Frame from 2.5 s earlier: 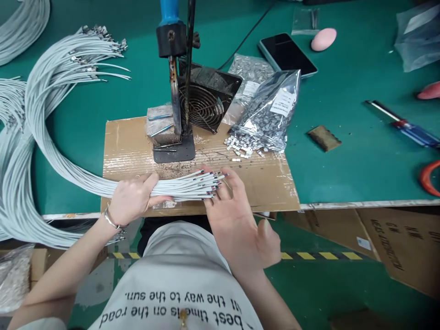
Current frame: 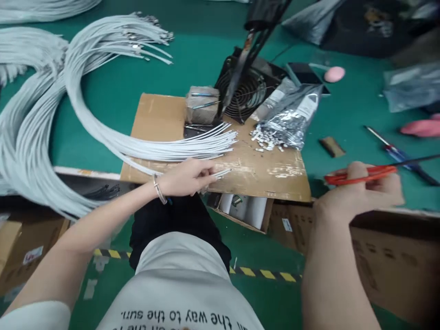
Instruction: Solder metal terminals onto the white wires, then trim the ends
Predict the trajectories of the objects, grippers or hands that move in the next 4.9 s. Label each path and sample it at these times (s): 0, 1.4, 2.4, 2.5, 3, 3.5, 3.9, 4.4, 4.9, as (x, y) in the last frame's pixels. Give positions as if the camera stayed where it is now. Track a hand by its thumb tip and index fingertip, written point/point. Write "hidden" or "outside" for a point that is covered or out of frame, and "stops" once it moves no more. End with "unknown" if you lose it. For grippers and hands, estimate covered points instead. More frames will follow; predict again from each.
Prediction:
orange-handled scissors: (378, 171) (391, 165) (208, 267) (206, 261) (193, 270) (200, 269) (196, 268) (204, 268) (211, 270)
few white wires: (148, 171) (189, 148) (132, 198) (136, 199) (140, 204) (132, 198) (133, 201) (133, 196) (143, 201)
left hand: (218, 178)/(211, 184) (218, 176)/(212, 181) (195, 244)/(183, 233) (193, 247)/(182, 237) (180, 252)/(171, 246) (180, 239)/(174, 241) (176, 243)/(169, 242) (181, 234)/(180, 233) (186, 227)/(181, 230)
right hand: (353, 159)/(361, 173) (356, 161)/(355, 166) (198, 246)/(194, 241) (190, 244)/(193, 236) (179, 243)/(179, 247) (188, 241)/(186, 237) (178, 240)/(180, 244) (190, 246)/(185, 253) (197, 247)/(192, 252)

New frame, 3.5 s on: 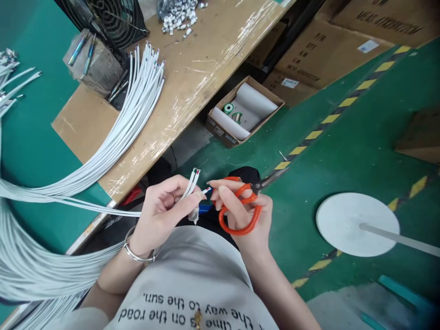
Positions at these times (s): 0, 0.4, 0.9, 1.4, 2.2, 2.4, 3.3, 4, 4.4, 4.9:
orange-handled scissors: (249, 194) (244, 198) (255, 191) (262, 184) (248, 185) (281, 176) (317, 180) (260, 190) (237, 214) (241, 216)
few white wires: (120, 213) (121, 214) (125, 210) (131, 205) (132, 206) (130, 209) (134, 208) stops
left hand: (204, 193)/(202, 200) (207, 201)/(201, 207) (204, 189)/(204, 189) (200, 179)/(201, 185) (213, 197)/(215, 210) (215, 202)/(214, 210) (218, 204)/(215, 215) (221, 201)/(220, 208) (216, 196)/(217, 203) (219, 201)/(219, 206)
right hand: (216, 187)/(211, 186) (205, 196)/(209, 197) (225, 189)/(229, 198) (232, 182)/(233, 191) (214, 190)/(215, 189) (249, 167)/(249, 182) (260, 175)/(265, 190) (228, 188)/(237, 207) (216, 214)/(242, 223) (220, 210)/(258, 225)

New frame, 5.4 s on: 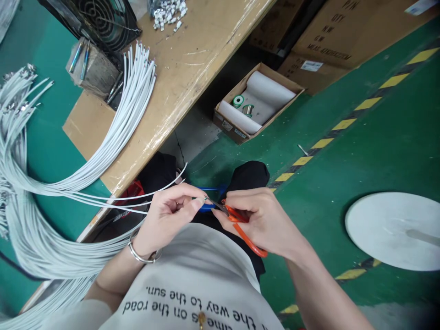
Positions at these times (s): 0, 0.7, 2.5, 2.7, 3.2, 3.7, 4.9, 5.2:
orange-handled scissors: (234, 216) (233, 216) hidden (228, 185) (236, 198) (220, 207) (211, 212) (213, 213)
few white wires: (125, 204) (124, 209) (99, 226) hidden hidden hidden hidden hidden
small bunch of white wires: hidden hidden (98, 158) (81, 219) (96, 225) (99, 222) stops
left hand: (205, 199)/(207, 205) (208, 196)/(209, 202) (119, 180)/(118, 174) (176, 221)/(169, 219) (186, 215)/(183, 216) (185, 210)/(178, 212) stops
right hand: (211, 209)/(251, 223) (207, 210)/(245, 215) unknown

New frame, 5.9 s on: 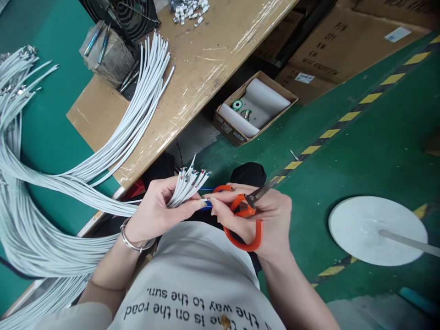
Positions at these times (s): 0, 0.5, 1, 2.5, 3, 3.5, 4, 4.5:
orange-handled scissors: (245, 204) (251, 196) (280, 179) (247, 198) (245, 174) (232, 176) (238, 178) (235, 201)
left hand: (206, 202)/(195, 205) (205, 196)/(196, 202) (201, 191)/(202, 202) (200, 183)/(205, 191) (205, 193)/(207, 200) (201, 187)/(205, 190) (202, 188)/(201, 198) (204, 183)/(205, 189)
right hand: (210, 198)/(207, 206) (213, 188)/(211, 188) (236, 169)/(234, 194) (220, 186)/(242, 209) (214, 175)/(212, 168) (197, 181)/(206, 182) (208, 172)/(221, 187) (210, 197)/(237, 207)

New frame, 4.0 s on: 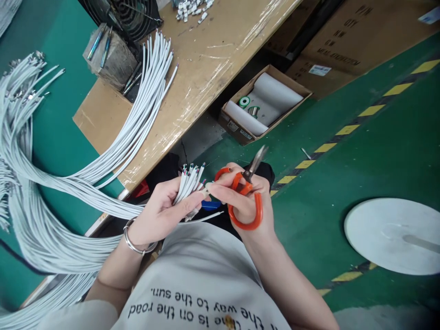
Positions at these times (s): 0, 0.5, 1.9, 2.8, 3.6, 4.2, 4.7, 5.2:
orange-handled scissors: (243, 184) (240, 206) (231, 208) (219, 203) (219, 204) (219, 207) (220, 208) (346, 175)
small bunch of white wires: (120, 209) (122, 209) (122, 210) (111, 210) (109, 213) (109, 214) (110, 212) (115, 215)
left hand: (205, 194)/(204, 204) (207, 189)/(208, 195) (209, 190)/(208, 196) (190, 185)/(193, 201) (191, 189)/(193, 205) (190, 190)/(194, 206) (195, 190)/(199, 204) (199, 191)/(200, 201)
right hand: (212, 177)/(225, 193) (214, 202)/(243, 213) (217, 199)/(250, 218) (209, 197)/(235, 212) (207, 197)/(233, 214) (207, 199)/(233, 217) (212, 199)/(236, 220) (335, 147)/(330, 196)

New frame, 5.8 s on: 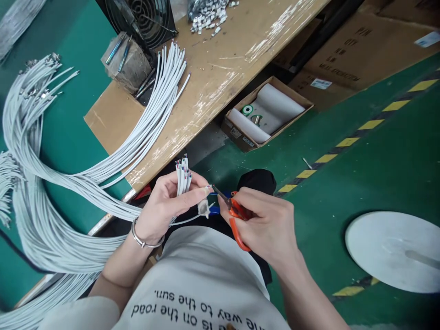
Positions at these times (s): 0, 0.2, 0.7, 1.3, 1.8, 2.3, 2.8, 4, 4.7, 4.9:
orange-handled scissors: (234, 210) (234, 210) (232, 208) (231, 206) (230, 205) (327, 181) (318, 185) (240, 200) (242, 198) (244, 199)
left hand: (214, 189)/(208, 189) (213, 189)/(206, 187) (214, 189)/(209, 187) (214, 189)/(208, 187) (215, 189)/(209, 187) (212, 191)/(207, 195) (207, 185)/(210, 190) (219, 197)/(201, 198) (217, 201)/(197, 202) (218, 204)/(197, 202)
right hand: (228, 202)/(250, 224) (228, 202)/(251, 225) (228, 202)/(250, 224) (228, 199)/(248, 222) (228, 194)/(242, 221) (299, 172)/(305, 199) (284, 175)/(291, 202) (212, 196)/(209, 194) (215, 195)/(209, 196) (213, 195)/(210, 197)

